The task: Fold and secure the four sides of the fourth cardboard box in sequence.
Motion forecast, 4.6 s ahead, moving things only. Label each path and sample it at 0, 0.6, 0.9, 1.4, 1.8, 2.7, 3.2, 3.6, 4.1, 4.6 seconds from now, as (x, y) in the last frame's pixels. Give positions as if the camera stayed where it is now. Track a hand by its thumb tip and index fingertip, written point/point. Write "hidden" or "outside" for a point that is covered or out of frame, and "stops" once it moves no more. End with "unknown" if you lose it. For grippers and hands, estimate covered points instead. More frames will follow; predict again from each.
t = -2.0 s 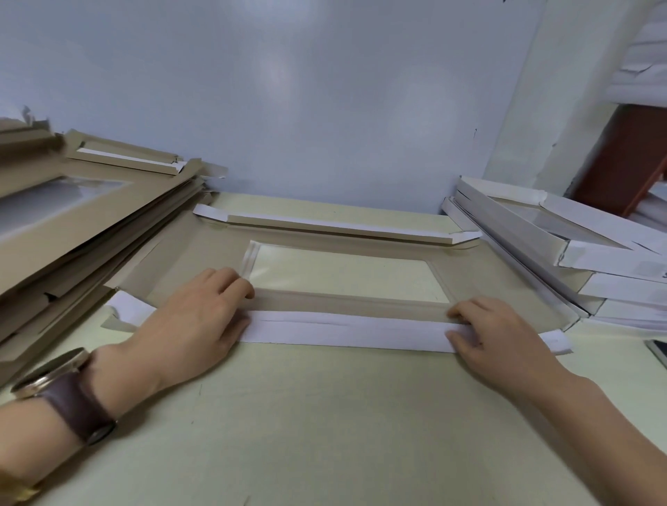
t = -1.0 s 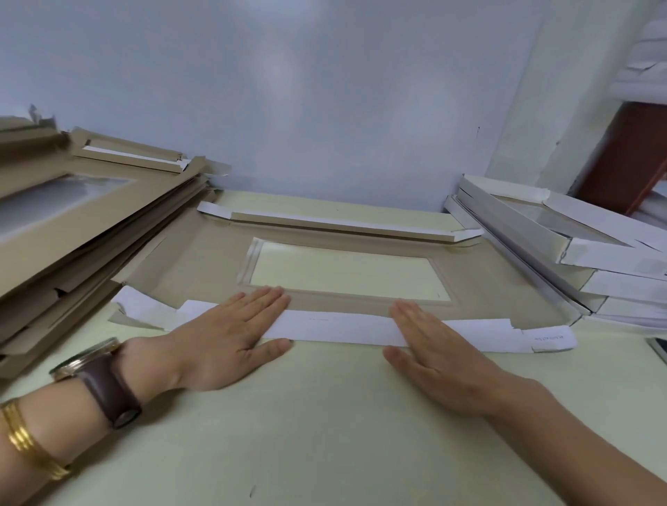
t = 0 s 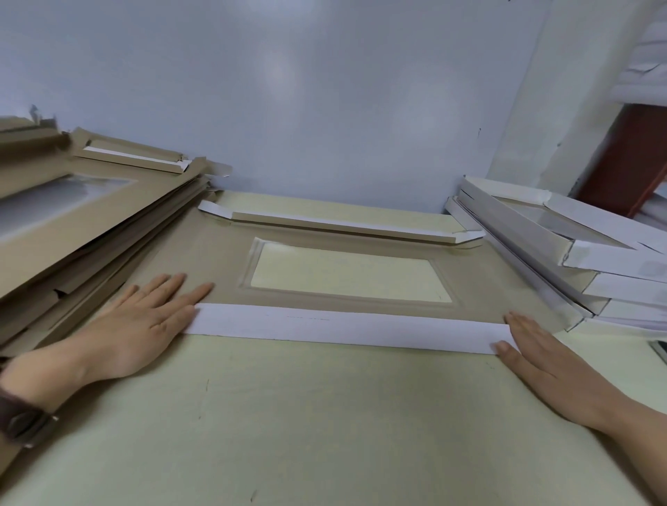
left hand: (193, 303)/(214, 274) (187, 298)/(194, 279) (173, 319)/(190, 298) (239, 337)/(238, 321) (248, 315)/(238, 324) (197, 297)/(175, 308) (211, 282)/(197, 289) (235, 305)/(274, 280) (338, 313)/(343, 279) (286, 297)/(293, 272)
right hand: (499, 348)/(504, 310) (498, 346)/(504, 312) (495, 353)/(495, 331) (470, 353)/(460, 328) (464, 340)/(453, 335) (501, 320)/(526, 339) (486, 320)/(484, 312) (464, 323)/(433, 297) (319, 308)/(334, 279) (401, 317)/(389, 292)

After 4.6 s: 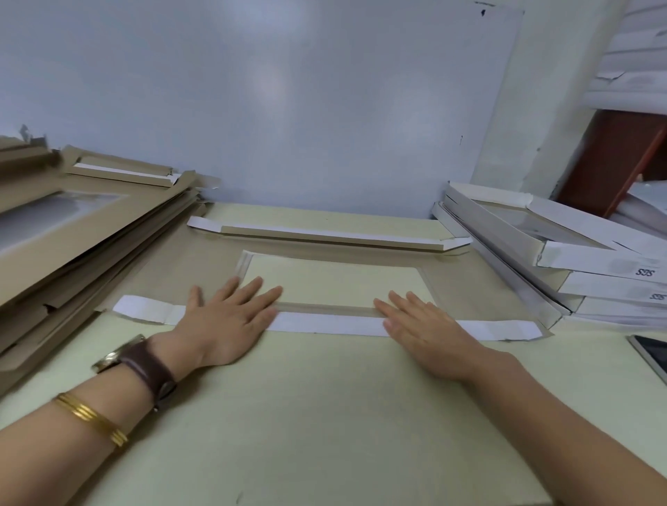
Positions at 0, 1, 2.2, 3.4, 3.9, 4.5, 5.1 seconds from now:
brown and white cardboard box blank with window: (333, 283) (335, 282) (350, 280) (313, 299) (319, 300) (336, 277) (333, 272)
left hand: (273, 305)/(280, 281) (204, 299)/(204, 271) (365, 330)/(349, 336) (211, 318)/(255, 275) (240, 298)/(281, 263) (298, 322)/(294, 301) (285, 312)/(280, 298)
right hand: (387, 321)/(375, 297) (463, 326)/(453, 297) (380, 346)/(417, 377) (417, 316)/(393, 276) (405, 322)/(399, 312) (372, 313)/(388, 316) (385, 321)/(395, 310)

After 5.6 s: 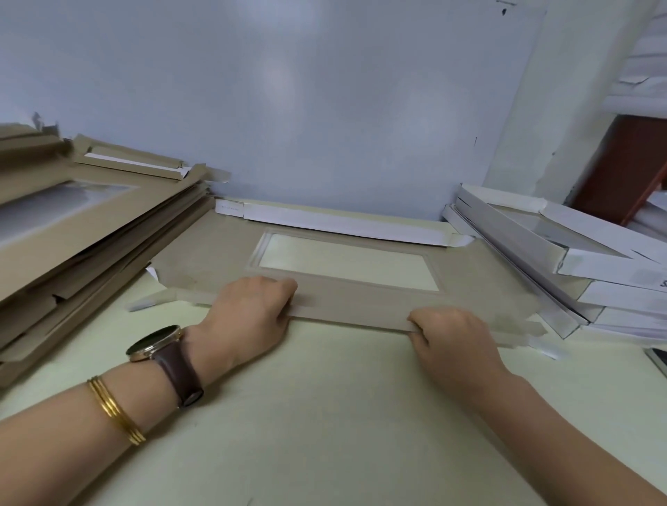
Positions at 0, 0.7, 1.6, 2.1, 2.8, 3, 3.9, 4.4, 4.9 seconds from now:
left hand: (287, 306)/(282, 298) (320, 320)/(323, 290) (312, 337)/(317, 300) (277, 317)/(309, 295) (249, 283)/(215, 284) (250, 280)/(207, 272) (252, 278)/(263, 236) (313, 291)/(319, 270) (263, 281)/(265, 257)
right hand: (418, 329)/(428, 339) (406, 338)/(414, 343) (389, 343)/(383, 306) (440, 328)/(402, 308) (456, 311)/(477, 312) (449, 302)/(458, 292) (436, 297)/(438, 257) (323, 304)/(334, 278) (424, 307)/(434, 286)

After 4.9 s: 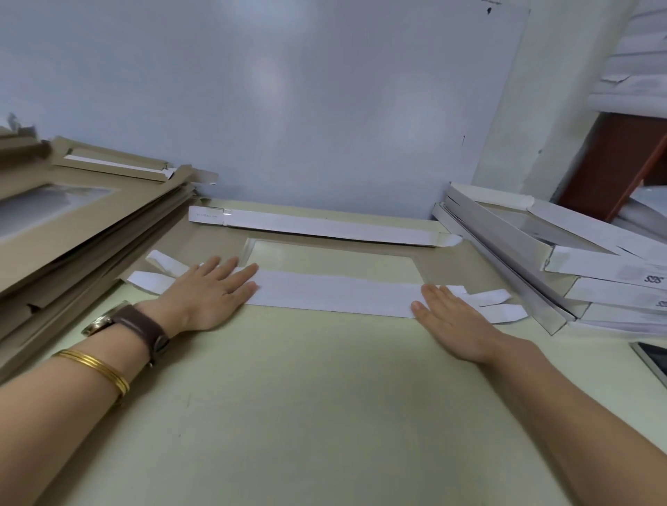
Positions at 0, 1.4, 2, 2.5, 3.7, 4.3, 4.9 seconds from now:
left hand: (251, 285)/(253, 260) (224, 278)/(231, 251) (221, 284)/(213, 277) (320, 344)/(336, 302) (264, 339)/(271, 313) (253, 299)/(258, 300) (278, 315)/(308, 300)
right hand: (415, 307)/(424, 285) (441, 302)/(430, 274) (457, 303)/(461, 292) (350, 348)/(347, 307) (436, 357)/(423, 333) (437, 319)/(457, 337) (401, 320)/(386, 302)

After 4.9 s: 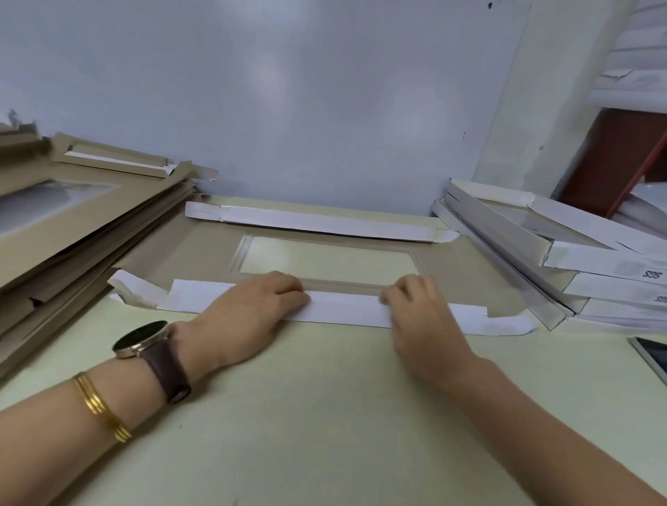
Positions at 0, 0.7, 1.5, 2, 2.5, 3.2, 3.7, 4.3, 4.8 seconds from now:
left hand: (278, 310)/(307, 295) (265, 321)/(281, 288) (184, 291)/(199, 270) (181, 293)/(189, 266) (242, 317)/(232, 307) (235, 291)/(214, 303) (202, 275)/(174, 291) (281, 292)/(290, 275) (313, 297)/(319, 272)
right hand: (399, 315)/(385, 297) (386, 327)/(384, 296) (469, 324)/(469, 299) (465, 326)/(473, 296) (440, 332)/(435, 307) (438, 308)/(447, 324) (455, 303)/(481, 322) (389, 301)/(383, 278) (319, 308)/(334, 281)

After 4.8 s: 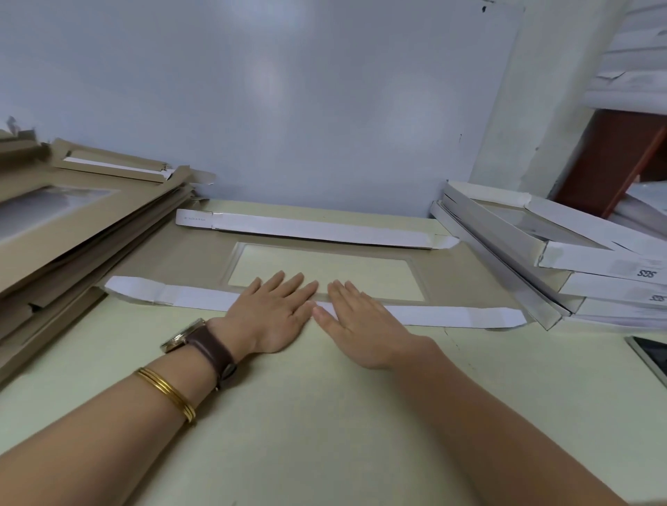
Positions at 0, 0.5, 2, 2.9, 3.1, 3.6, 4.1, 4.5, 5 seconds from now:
brown and white cardboard box blank with window: (325, 272) (327, 272) (351, 264) (346, 269) (343, 266) (342, 262) (344, 262) stops
left hand: (311, 300)/(316, 275) (246, 291)/(250, 266) (351, 313)/(357, 295) (302, 302)/(310, 279) (299, 296)/(303, 280) (260, 298)/(258, 282) (288, 300)/(252, 306) (235, 287)/(250, 249) (257, 327)/(286, 299)
right hand: (316, 311)/(331, 284) (428, 315)/(422, 292) (351, 332)/(377, 340) (327, 317)/(327, 325) (337, 314)/(333, 292) (398, 312)/(401, 317) (440, 317)/(422, 302) (468, 309)/(443, 284) (461, 323)/(434, 310)

